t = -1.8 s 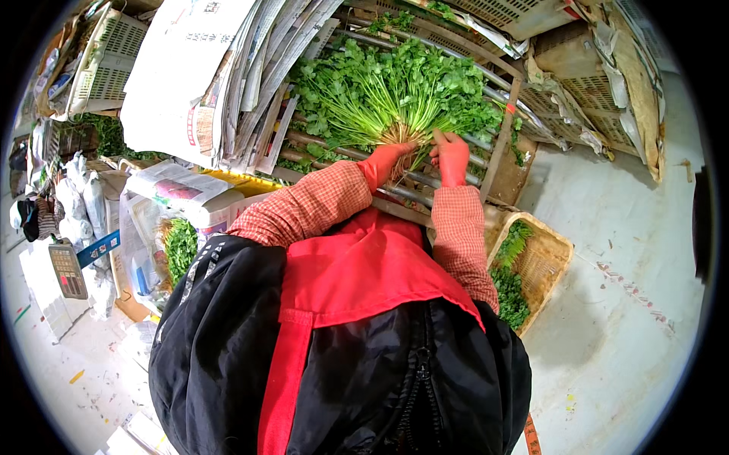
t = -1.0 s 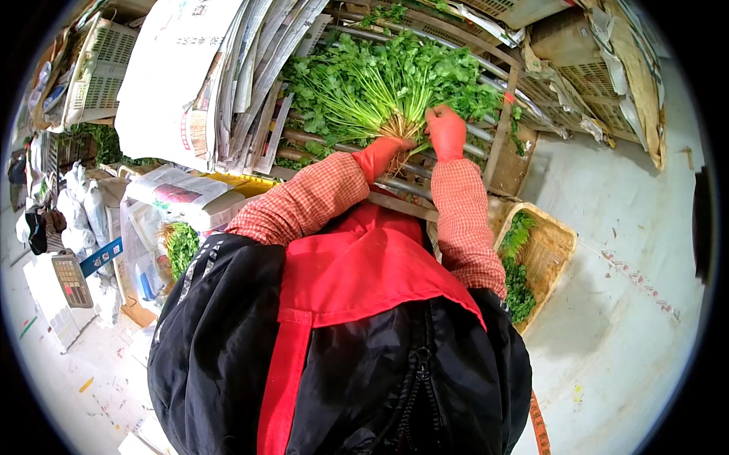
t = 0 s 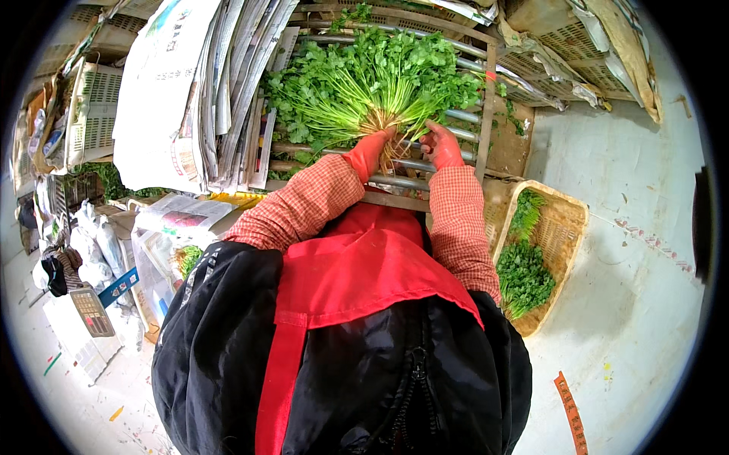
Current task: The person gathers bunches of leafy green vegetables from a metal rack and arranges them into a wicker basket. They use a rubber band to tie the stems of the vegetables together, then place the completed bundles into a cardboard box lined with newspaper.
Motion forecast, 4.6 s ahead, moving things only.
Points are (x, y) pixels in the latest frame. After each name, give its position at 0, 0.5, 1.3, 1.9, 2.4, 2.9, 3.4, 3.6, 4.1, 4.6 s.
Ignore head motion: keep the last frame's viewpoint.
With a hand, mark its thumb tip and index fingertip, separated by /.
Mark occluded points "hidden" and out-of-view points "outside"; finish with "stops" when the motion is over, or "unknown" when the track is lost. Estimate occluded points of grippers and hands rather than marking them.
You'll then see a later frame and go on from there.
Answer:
large bunch of cilantro with roots: (374, 91) (372, 91) (355, 70) (358, 82) stops
left hand: (391, 126)/(404, 133) (398, 124)/(403, 134) (366, 84)/(375, 91) (386, 108)/(389, 127) (381, 104)/(397, 130) (381, 107)/(408, 133) (382, 109)/(410, 122) (391, 112)/(414, 125) (396, 119)/(391, 129) (400, 127)/(405, 133)
right hand: (430, 120)/(426, 124) (417, 100)/(428, 107) (404, 64)/(404, 63) (416, 106)/(418, 102) (420, 122)/(420, 113) (420, 87)/(423, 96) (423, 90)/(430, 100) (407, 91)/(411, 97) (401, 109)/(411, 103) (425, 80)/(431, 62)

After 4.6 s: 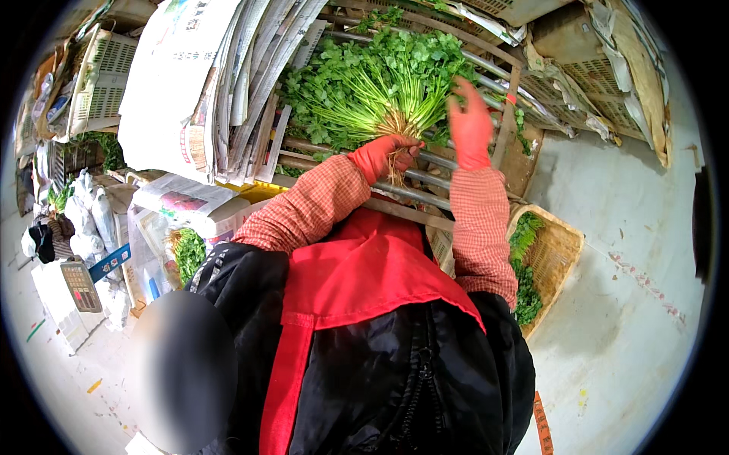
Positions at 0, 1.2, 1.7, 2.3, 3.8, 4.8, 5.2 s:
large bunch of cilantro with roots: (383, 93) (394, 102) (393, 101) (395, 102) (384, 96) (369, 90) (371, 91)
left hand: (418, 140)/(422, 146) (424, 152)/(422, 161) (420, 149)/(420, 153) (417, 145)/(416, 152) (417, 131)/(424, 139) (349, 116)/(343, 111) (306, 89)/(314, 93)
right hand: (451, 98)/(459, 81) (434, 121)/(440, 127) (439, 121)/(438, 115) (444, 113)/(445, 114) (437, 145)/(436, 101) (378, 141)/(358, 134) (379, 131)/(362, 125)

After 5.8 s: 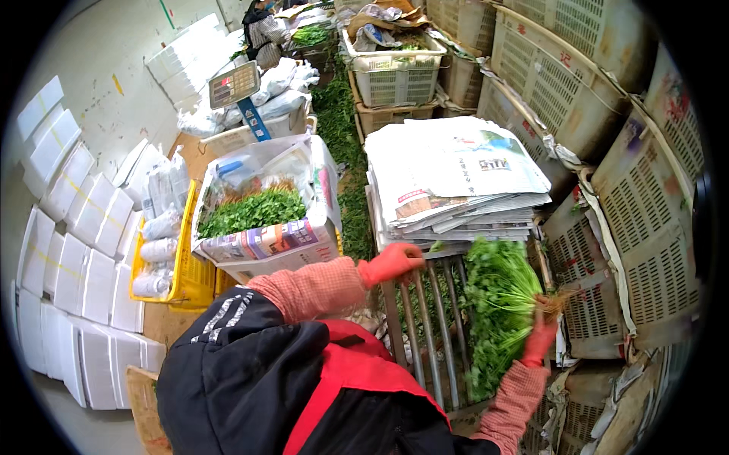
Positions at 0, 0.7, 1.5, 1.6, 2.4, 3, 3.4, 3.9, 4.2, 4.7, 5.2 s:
large bunch of cilantro with roots: (503, 305) (434, 355) (439, 357) (436, 360) (428, 361) (430, 357) (429, 356) (430, 354) (428, 354) (449, 362) (436, 359)
left hand: (424, 261)/(422, 265) (479, 300)/(476, 294) (446, 345)/(436, 323) (447, 348)/(439, 326) (447, 331)/(437, 318) (445, 317)/(438, 309) (445, 317)/(439, 307) (445, 316)/(440, 308) (450, 317)/(440, 309) (450, 339)/(442, 320) (450, 337)/(448, 317)
right hand: (540, 303)/(540, 298) (470, 326)/(462, 325) (478, 347)/(492, 338) (475, 332)/(483, 323) (458, 331)/(473, 319) (454, 331)/(465, 322) (454, 327)/(462, 324) (451, 326)/(460, 323) (458, 325)/(466, 320) (421, 342)/(427, 337) (456, 352)/(462, 342)

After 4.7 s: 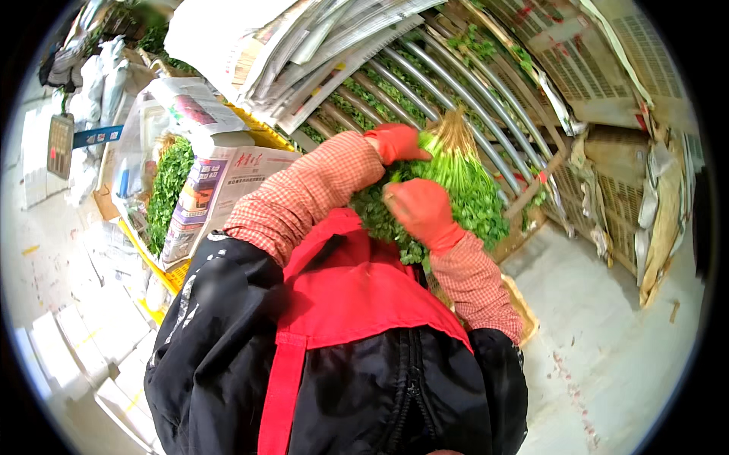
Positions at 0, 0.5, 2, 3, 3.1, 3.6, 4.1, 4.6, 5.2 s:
large bunch of cilantro with roots: (447, 182) (431, 187) (448, 188) (441, 174) (455, 173) (419, 177) stops
left hand: (430, 161)/(408, 142) (428, 159)/(412, 134) (414, 151)/(412, 141) (430, 157)/(421, 138) (445, 150)/(437, 129) (305, 217)/(296, 200) (290, 268)/(283, 266) (271, 302)/(268, 300) (290, 331)/(295, 329)
right hand: (391, 199)/(392, 190) (439, 192)/(439, 176) (387, 148)/(400, 141) (475, 170)/(483, 158) (480, 171)/(488, 159) (501, 155)/(503, 141) (537, 182)/(534, 163) (283, 278)/(275, 268) (216, 308)/(212, 306)

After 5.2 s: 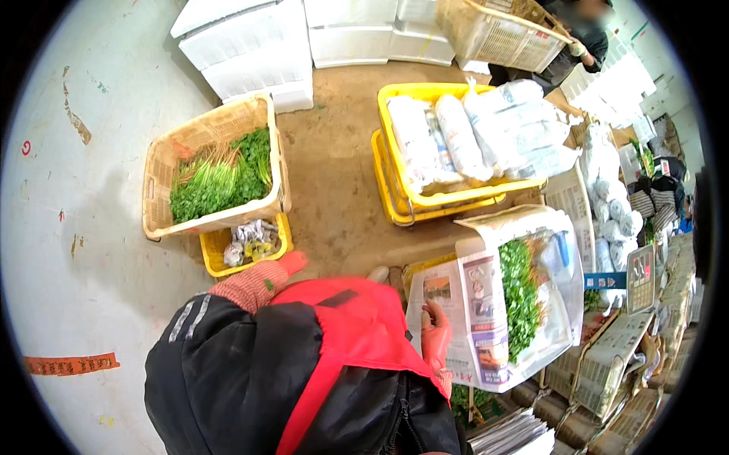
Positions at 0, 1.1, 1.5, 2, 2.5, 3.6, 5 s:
large beige plastic basket of greens: (501, 32) (501, 32) (267, 72) (274, 71) (295, 85) (288, 84) (288, 84)
left hand: (306, 261)/(303, 262) (165, 149)/(176, 144) (150, 113)/(162, 108) (166, 112)/(176, 116) (224, 142)/(227, 146) (309, 45)/(297, 23) (328, 95)/(325, 81)
right hand: (425, 314)/(429, 303) (472, 104)/(469, 95) outside (400, 7)/(398, 7) outside (398, 29)/(394, 22) (418, 209)/(416, 206)

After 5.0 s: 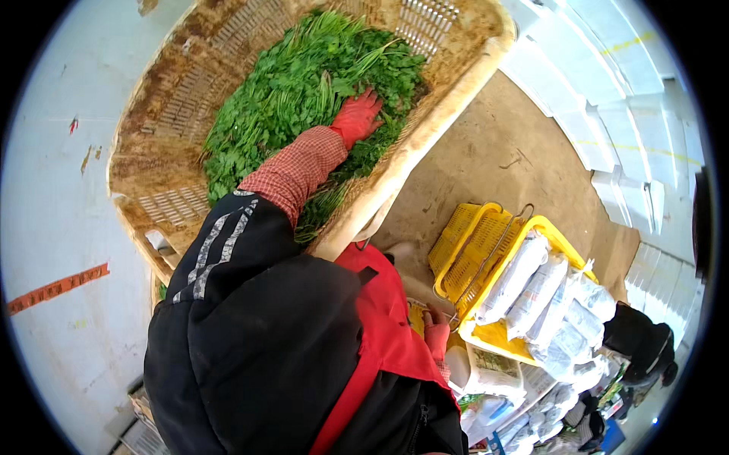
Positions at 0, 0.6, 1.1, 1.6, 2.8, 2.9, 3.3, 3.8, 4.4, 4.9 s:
left hand: (378, 122)/(379, 100) (365, 72)/(417, 36) (333, 434)/(349, 437) outside outside outside outside outside outside outside
right hand: (426, 314)/(430, 305) (384, 364)/(393, 357) (310, 423)/(319, 422) (280, 447)/(286, 448) outside outside outside outside outside outside

